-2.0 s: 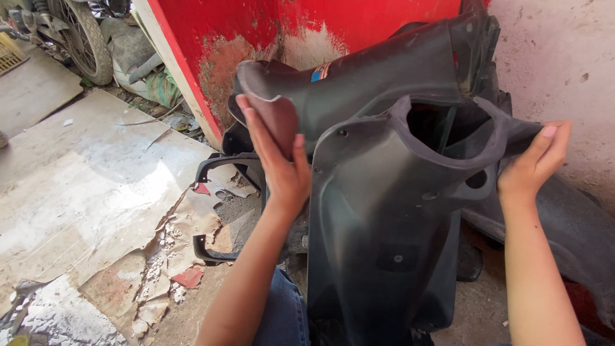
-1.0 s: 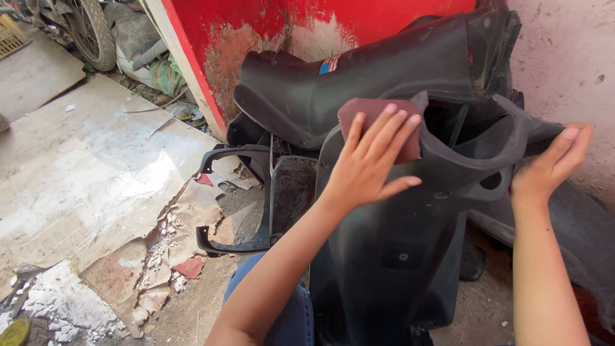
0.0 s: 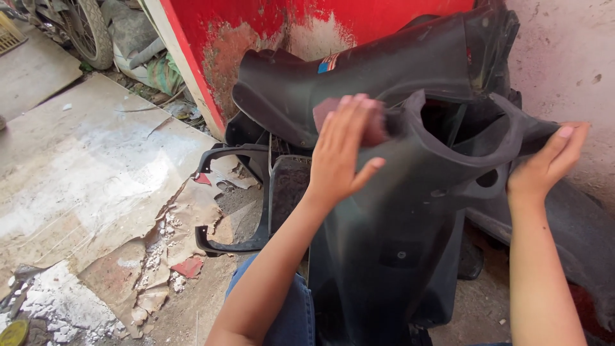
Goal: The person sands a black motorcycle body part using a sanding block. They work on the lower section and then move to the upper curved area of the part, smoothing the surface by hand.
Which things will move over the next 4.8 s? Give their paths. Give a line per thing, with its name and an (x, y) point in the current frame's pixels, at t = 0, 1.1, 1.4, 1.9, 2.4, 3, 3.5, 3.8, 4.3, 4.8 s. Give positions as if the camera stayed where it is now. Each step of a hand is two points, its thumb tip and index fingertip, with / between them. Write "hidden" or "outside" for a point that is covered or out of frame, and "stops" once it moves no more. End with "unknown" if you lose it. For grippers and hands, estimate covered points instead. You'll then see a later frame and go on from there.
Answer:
reddish-brown sandpaper piece: (350, 120) (351, 135) (355, 148) (357, 153) (356, 153) (359, 119) (380, 145) (387, 157) (388, 163) (378, 167)
left hand: (394, 168)/(371, 107) (374, 179)/(372, 137) (373, 190)/(371, 148) (373, 197)/(372, 153) (371, 196)/(375, 153) (384, 177)/(383, 126) (397, 202)/(397, 149) (402, 215)/(404, 156) (426, 216)/(404, 157) (416, 200)/(379, 151)

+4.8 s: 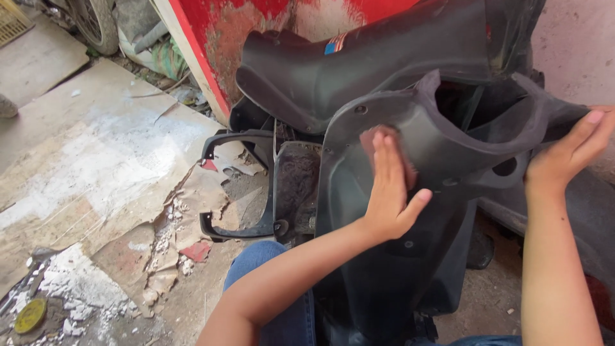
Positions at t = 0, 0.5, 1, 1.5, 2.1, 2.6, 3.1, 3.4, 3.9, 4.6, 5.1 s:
reddish-brown sandpaper piece: (388, 156) (376, 160) (381, 164) (384, 160) (389, 159) (441, 137) (399, 158) (393, 151) (384, 161) (414, 136) (428, 128)
left hand: (428, 191)/(390, 138) (407, 176)/(371, 142) (410, 188)/(375, 147) (416, 186)/(386, 146) (416, 191)/(392, 146) (474, 200)/(459, 128) (399, 193)/(413, 158) (382, 172)/(391, 150) (357, 142)/(369, 121) (354, 147)/(351, 118) (348, 144)/(346, 114)
right hand: (592, 122)/(578, 121) (591, 122)/(576, 122) (593, 121)/(575, 124) (594, 124)/(577, 123) (590, 123)/(575, 121) (590, 121)/(572, 127) (589, 127)/(603, 108) (399, 182)/(405, 161) (388, 186)/(375, 162) (392, 166)/(406, 137) (400, 158)/(432, 123)

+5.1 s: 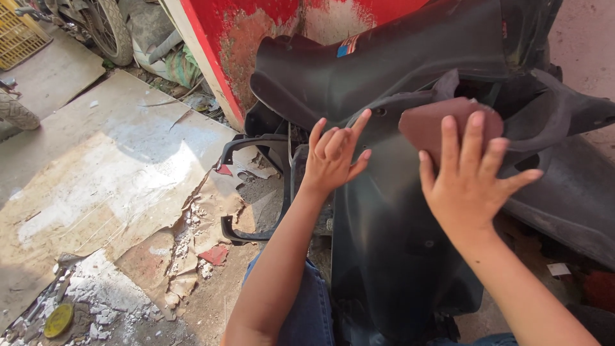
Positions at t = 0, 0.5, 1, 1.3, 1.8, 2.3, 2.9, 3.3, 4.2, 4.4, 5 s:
reddish-brown sandpaper piece: (450, 128) (427, 132) (414, 135) (418, 144) (407, 149) (393, 132) (408, 107) (389, 126) (408, 134) (408, 133) (393, 142)
black motorcycle panel with round opening: (432, 196) (433, 197) (432, 195) (429, 197) (437, 199) (437, 199) (437, 199) (437, 199) (445, 198) stops
left hand: (369, 147)/(366, 118) (344, 128)/(353, 114) (354, 133)/(355, 124) (381, 148)/(379, 129) (380, 144)/(382, 141) (378, 133)/(369, 118) (354, 123)/(352, 112) (314, 118)/(320, 104) (451, 99)/(454, 83) (452, 96)/(453, 88) (446, 98)/(440, 91)
right hand: (422, 159)/(453, 122) (409, 161)/(424, 127) (403, 160)/(408, 127) (410, 171)/(411, 145) (400, 177)/(401, 150) (363, 172)/(380, 140) (369, 143)/(392, 110) (355, 157)/(375, 124) (362, 161)/(384, 129) (360, 157)/(384, 127) (365, 171)/(382, 140)

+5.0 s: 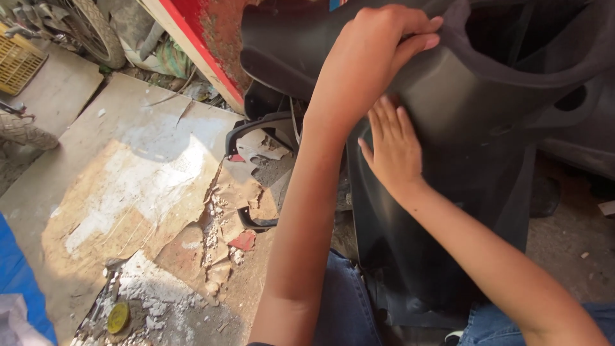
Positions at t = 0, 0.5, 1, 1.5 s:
reddish-brown sandpaper piece: (387, 101) (413, 75) (400, 91) (383, 161)
left hand: (435, 38)/(426, 30) (439, 37)/(428, 31) (441, 35)/(435, 23) (403, 64)/(402, 20)
right hand: (361, 139)/(374, 101) (382, 125)/(405, 74) (383, 139)/(399, 90) (394, 182)/(388, 156)

